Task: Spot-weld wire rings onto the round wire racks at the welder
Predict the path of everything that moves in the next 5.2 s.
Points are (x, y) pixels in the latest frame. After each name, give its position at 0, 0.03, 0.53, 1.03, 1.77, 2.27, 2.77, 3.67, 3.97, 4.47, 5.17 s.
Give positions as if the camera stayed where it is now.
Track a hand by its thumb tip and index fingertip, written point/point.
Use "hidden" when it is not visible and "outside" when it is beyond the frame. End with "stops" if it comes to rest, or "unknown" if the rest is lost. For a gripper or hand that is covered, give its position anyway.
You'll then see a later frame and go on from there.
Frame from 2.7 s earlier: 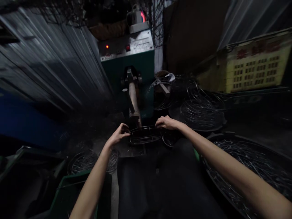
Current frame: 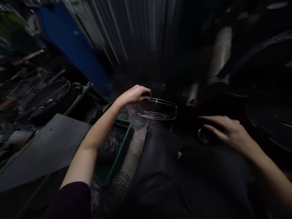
round wire rack with welded rings: (156, 109) (152, 109) (133, 106) (136, 117) hidden hidden hidden (141, 115) stops
round wire rack with crossbars: hidden hidden hidden hidden hidden outside hidden (199, 161) (198, 159) (200, 137) (196, 131)
left hand: (151, 99)/(151, 99) (146, 98)/(146, 98) (126, 101)/(127, 101) (133, 113)/(132, 112) (183, 160)/(187, 151) unknown
right hand: (207, 127)/(199, 120) (208, 130)/(200, 123) (216, 153)/(211, 145) (214, 153)/(209, 141) (226, 168)/(233, 158) outside unknown

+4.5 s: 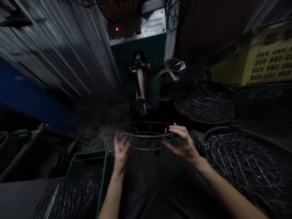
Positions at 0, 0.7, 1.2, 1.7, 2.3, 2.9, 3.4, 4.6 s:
round wire rack with crossbars: (146, 136) (143, 133) (142, 137) (141, 139) (130, 134) (134, 132) (134, 131) (133, 129)
left hand: (131, 145)/(122, 133) (142, 133)/(144, 126) (142, 138)/(140, 124) (134, 129)/(139, 125) (126, 117)/(130, 119) (130, 113)/(132, 118) stops
right hand: (166, 142)/(168, 131) (163, 143)/(159, 148) (155, 115)/(153, 110) (151, 114)/(149, 114) (152, 113)/(149, 109) (148, 110)/(149, 111) (147, 110)/(148, 111) (145, 108)/(146, 108)

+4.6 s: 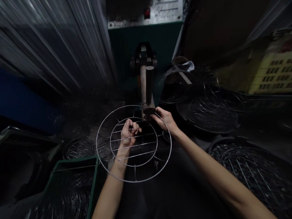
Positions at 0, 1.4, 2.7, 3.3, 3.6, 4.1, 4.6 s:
round wire rack with crossbars: (134, 143) (132, 142) (131, 141) (129, 136) (129, 136) (134, 145) (133, 144)
left hand: (130, 120)/(131, 126) (123, 129)/(122, 129) (120, 135)/(119, 135) (126, 134)/(116, 131) (125, 130)/(135, 128) (137, 131)/(139, 133) (136, 132)/(135, 130)
right hand: (150, 115)/(151, 115) (151, 117)/(149, 117) (154, 119)/(155, 120) (154, 118)/(154, 115) (166, 143)/(163, 134) (157, 121)/(156, 120) (160, 124)/(157, 119)

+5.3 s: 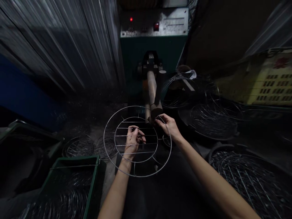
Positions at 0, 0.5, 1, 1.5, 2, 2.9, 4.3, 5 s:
round wire rack with crossbars: (137, 141) (138, 139) (139, 138) (137, 137) (136, 135) (142, 148) (140, 140) (139, 141)
left hand: (138, 129)/(137, 129) (139, 128)/(138, 128) (139, 129)/(138, 128) (135, 128)/(133, 127) (137, 128)/(133, 126) (143, 136)/(147, 131) (139, 130)/(140, 131) (140, 131)/(140, 133)
right hand: (156, 120)/(156, 120) (156, 119)/(157, 118) (168, 137)/(165, 130) (159, 120)/(160, 121) (157, 118)/(158, 118) (167, 130)/(167, 130) (170, 135)/(169, 128) (170, 136)/(170, 136)

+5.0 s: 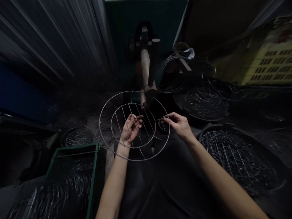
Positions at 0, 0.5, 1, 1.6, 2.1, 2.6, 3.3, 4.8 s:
round wire rack with crossbars: (134, 126) (133, 127) (130, 121) (128, 118) (128, 117) (128, 117) (130, 112) (161, 158)
left hand: (134, 116)/(134, 118) (131, 118)/(130, 120) (128, 114)/(127, 116) (126, 112)/(125, 114) (125, 111)/(125, 113) (124, 111)/(124, 113) (125, 107)/(122, 110) unknown
right hand: (164, 119)/(165, 119) (162, 112)/(160, 107) (157, 107)/(158, 108) (154, 104)/(155, 106) (153, 104)/(154, 105) (167, 106)/(166, 105) (161, 119)/(155, 118) (178, 55)/(176, 55)

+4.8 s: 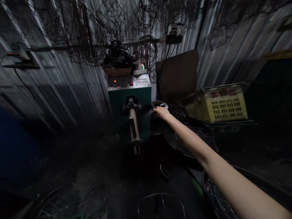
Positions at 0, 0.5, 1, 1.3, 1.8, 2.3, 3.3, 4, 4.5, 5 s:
round wire rack with crossbars: (161, 209) (161, 209) (161, 209) (161, 209) (161, 209) (161, 209) (156, 199) (147, 186) (142, 173) (141, 167)
thin wire ring: hidden (162, 119) (178, 164) (196, 164) outside outside (157, 193) (146, 178) (141, 167) (140, 162)
right hand: (155, 113)/(155, 112) (157, 113)/(155, 112) (182, 143)/(178, 140) (247, 155)/(240, 150) (193, 207)/(188, 182) outside/(176, 216) (169, 192)/(164, 189) (154, 171)/(151, 171) (149, 163)/(147, 162) (147, 159)/(146, 158)

